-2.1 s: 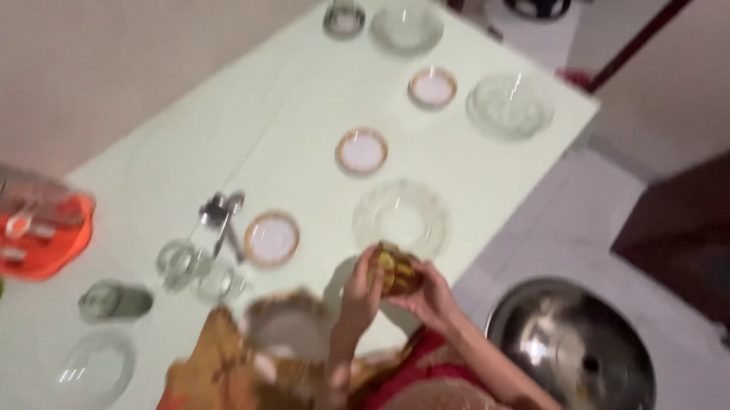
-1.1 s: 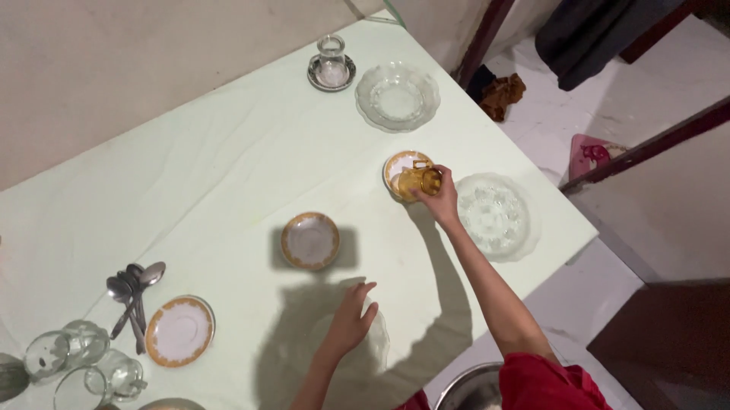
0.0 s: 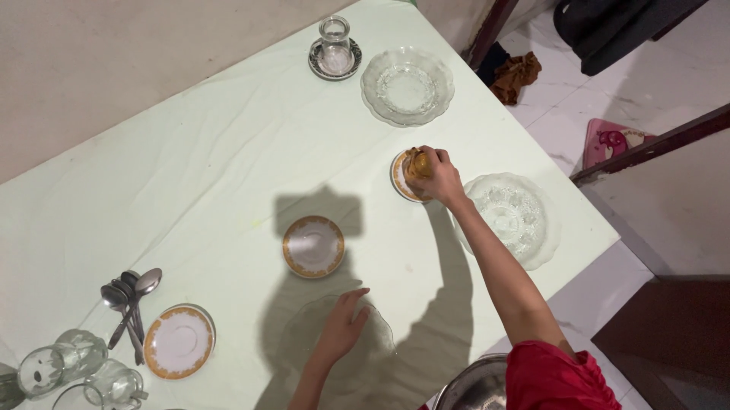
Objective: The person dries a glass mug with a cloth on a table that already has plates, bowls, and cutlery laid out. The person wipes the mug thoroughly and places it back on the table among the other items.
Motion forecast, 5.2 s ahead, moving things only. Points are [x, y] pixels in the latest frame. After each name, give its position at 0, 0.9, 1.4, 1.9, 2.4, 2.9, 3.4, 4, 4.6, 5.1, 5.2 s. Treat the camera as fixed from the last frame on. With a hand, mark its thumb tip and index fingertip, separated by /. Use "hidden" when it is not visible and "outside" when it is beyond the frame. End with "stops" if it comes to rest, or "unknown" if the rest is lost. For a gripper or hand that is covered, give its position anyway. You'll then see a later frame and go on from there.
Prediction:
clear glass mug: [95, 393] [95, 393] [95, 393] [95, 393] [95, 393] [95, 393] [95, 393] [95, 393] outside outside outside
left hand: [366, 309]/[367, 291] [364, 309]/[365, 291] [363, 309]/[365, 291] [325, 326]/[324, 307] outside/[193, 395] outside outside outside/[35, 408] outside outside outside
right hand: [408, 179]/[419, 150] [411, 180]/[417, 150] [416, 190]/[408, 157] [385, 236]/[362, 204] [275, 389]/[241, 372] outside outside outside outside outside outside

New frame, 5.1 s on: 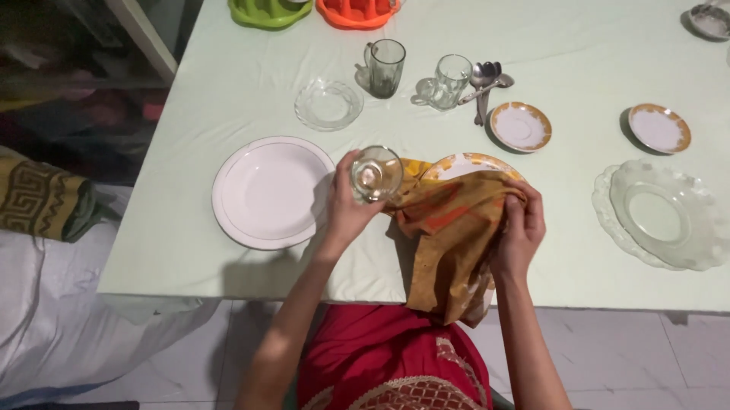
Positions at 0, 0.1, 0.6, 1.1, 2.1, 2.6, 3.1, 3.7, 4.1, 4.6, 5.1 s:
clear glass mug: [375, 175] [371, 185] [368, 204] [393, 193] [407, 180] [410, 186] [405, 187] [406, 189] [407, 187] [400, 180] [411, 187]
mustard and orange patterned cloth: [452, 233] [444, 237] [430, 251] [455, 223] [433, 263] [434, 269] [447, 260] [443, 266] [453, 268] [445, 268] [435, 264]
left hand: [389, 196]/[356, 149] [389, 208]/[352, 161] [381, 225]/[347, 183] [393, 221]/[382, 166] [393, 207]/[409, 158] [389, 207]/[411, 163] [392, 210]/[410, 162] [395, 213]/[407, 166] [394, 210]/[410, 164] [389, 209]/[401, 157] [396, 212]/[407, 164]
right hand: [513, 196]/[514, 182] [478, 181]/[484, 163] [385, 203]/[374, 171] [458, 165]/[496, 138] [405, 219]/[406, 208] [412, 237]/[407, 205] [437, 214]/[418, 191] [426, 244]/[405, 200] [439, 227]/[411, 190] [440, 244]/[407, 198] [411, 239]/[396, 205]

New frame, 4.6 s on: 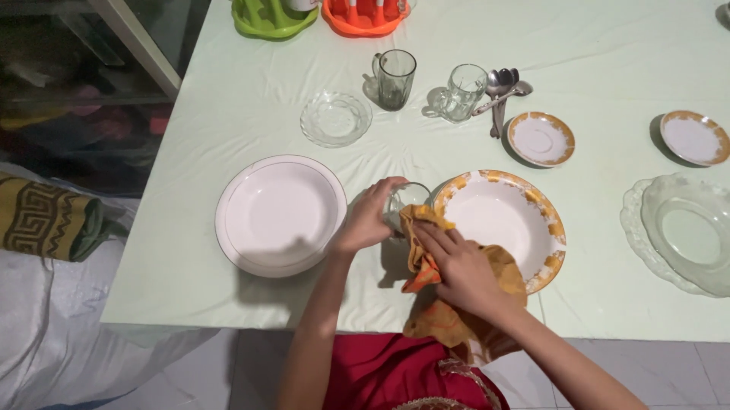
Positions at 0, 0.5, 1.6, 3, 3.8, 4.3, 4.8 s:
mustard and orange patterned cloth: [456, 303] [445, 297] [445, 288] [448, 298] [448, 300] stops
left hand: [395, 238]/[408, 183] [403, 238]/[415, 189] [404, 238]/[395, 180] [394, 228]/[410, 184] [392, 232]/[414, 192] stops
right hand: [450, 280]/[414, 230] [419, 273]/[403, 235] [435, 245]/[416, 187] [451, 272]/[409, 230] [406, 271]/[400, 245] [434, 272]/[418, 233] [438, 271]/[420, 248]

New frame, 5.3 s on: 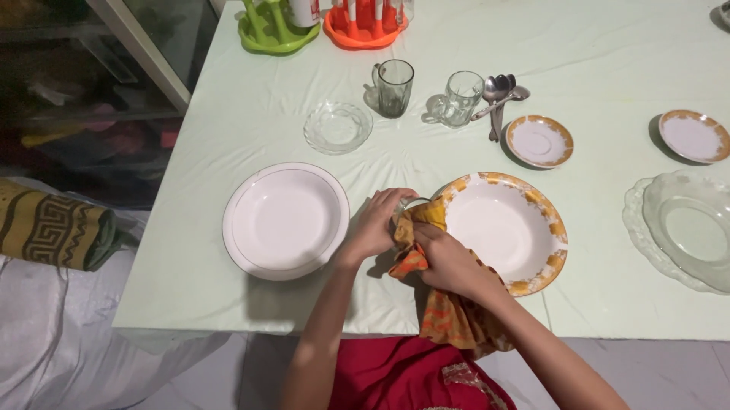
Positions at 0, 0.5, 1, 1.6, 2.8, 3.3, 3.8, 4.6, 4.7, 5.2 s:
clear glass mug: [409, 213] [410, 214] [407, 213] [408, 212] [405, 216] [414, 215] [407, 215] [422, 221] stops
mustard and orange patterned cloth: [451, 302] [450, 303] [449, 303] [449, 302] [457, 306] [456, 298] [463, 290] [456, 310] [455, 307] [443, 313]
left hand: [406, 240]/[416, 199] [408, 238]/[415, 199] [402, 239]/[414, 199] [401, 237]/[412, 199] [389, 241]/[414, 197] [399, 242]/[417, 201] [409, 251]/[407, 196] [396, 242]/[421, 203] [395, 243]/[421, 204] [421, 255]/[418, 204]
right hand: [429, 270]/[411, 246] [418, 270]/[409, 247] [422, 271]/[413, 248] [431, 272]/[415, 245] [450, 272]/[422, 242] [412, 271]/[408, 255] [439, 270]/[434, 242] [406, 267]/[399, 229] [406, 268]/[397, 234] [403, 266]/[400, 245]

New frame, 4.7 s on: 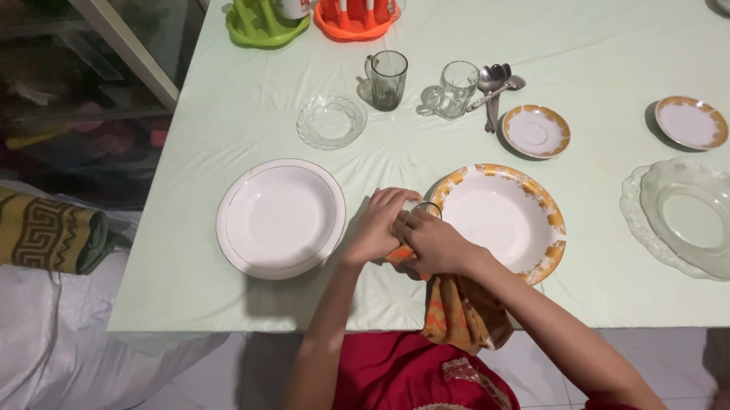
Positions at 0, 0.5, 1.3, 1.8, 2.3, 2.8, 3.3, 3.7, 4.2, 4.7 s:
clear glass mug: [423, 215] [421, 215] [426, 222] [409, 220] [410, 224] [403, 226] [366, 286] [222, 372] outside outside
mustard and orange patterned cloth: [456, 301] [443, 306] [437, 296] [436, 318] [436, 317] [436, 313] [406, 295] [241, 383] [256, 393] outside
left hand: [393, 237]/[420, 198] [420, 249]/[416, 197] [400, 245]/[417, 203] [393, 238]/[403, 198] [395, 236]/[408, 203] [385, 244]/[397, 203] [376, 307]/[367, 255] [253, 370]/[196, 334] outside outside
right hand: [406, 263]/[396, 228] [402, 260]/[399, 239] [399, 237]/[401, 232] [411, 264]/[399, 240] [445, 284]/[413, 256] [445, 279]/[423, 257] [403, 288]/[392, 259] [229, 381]/[200, 392] outside outside

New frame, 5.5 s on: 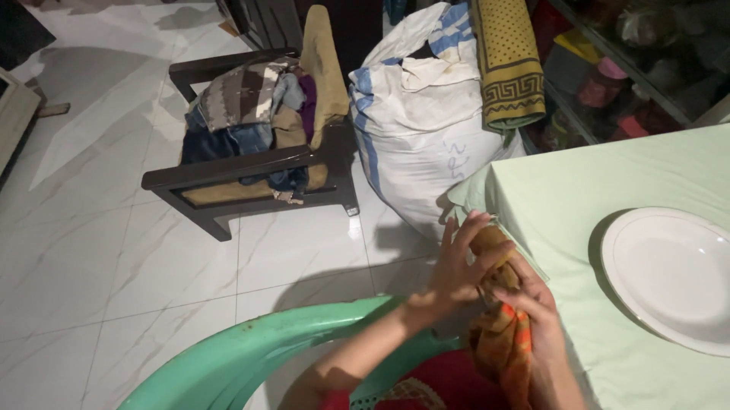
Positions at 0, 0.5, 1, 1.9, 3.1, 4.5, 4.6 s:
clear glass mug: [490, 245] [515, 251] [530, 267] [524, 252] [521, 244] [494, 213] [496, 218]
mustard and orange patterned cloth: [502, 330] [509, 340] [534, 346] [514, 360] [509, 365] [494, 366] [492, 368]
left hand: [509, 280]/[508, 244] [513, 257]/[519, 257] [518, 259]/[556, 265] [529, 255]/[527, 238] [535, 246]/[525, 226] [495, 205]/[504, 206] [501, 211]/[502, 221]
right hand: [493, 293]/[489, 236] [501, 301]/[521, 252] [573, 298]/[555, 265] [514, 305]/[525, 266] [498, 313]/[506, 276] [496, 274]/[489, 236] [493, 290]/[479, 242]

